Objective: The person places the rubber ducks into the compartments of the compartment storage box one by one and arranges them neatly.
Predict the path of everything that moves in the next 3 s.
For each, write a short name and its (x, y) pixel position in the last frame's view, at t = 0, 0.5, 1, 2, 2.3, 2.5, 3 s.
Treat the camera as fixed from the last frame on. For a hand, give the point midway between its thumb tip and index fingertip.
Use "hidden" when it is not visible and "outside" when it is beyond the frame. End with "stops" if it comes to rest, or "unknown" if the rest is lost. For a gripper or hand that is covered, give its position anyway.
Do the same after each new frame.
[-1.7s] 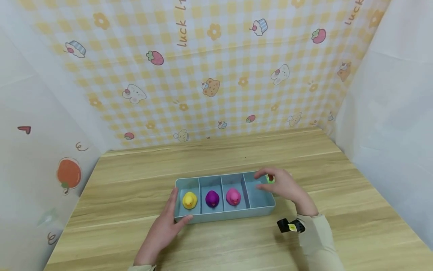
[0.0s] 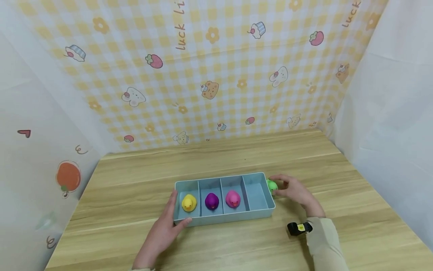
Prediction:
green rubber duck: (272, 186) (272, 186) (275, 184) (269, 181) (261, 185) (257, 188) (254, 192)
right hand: (269, 187) (269, 189) (273, 185) (268, 181) (259, 186) (255, 189) (252, 195)

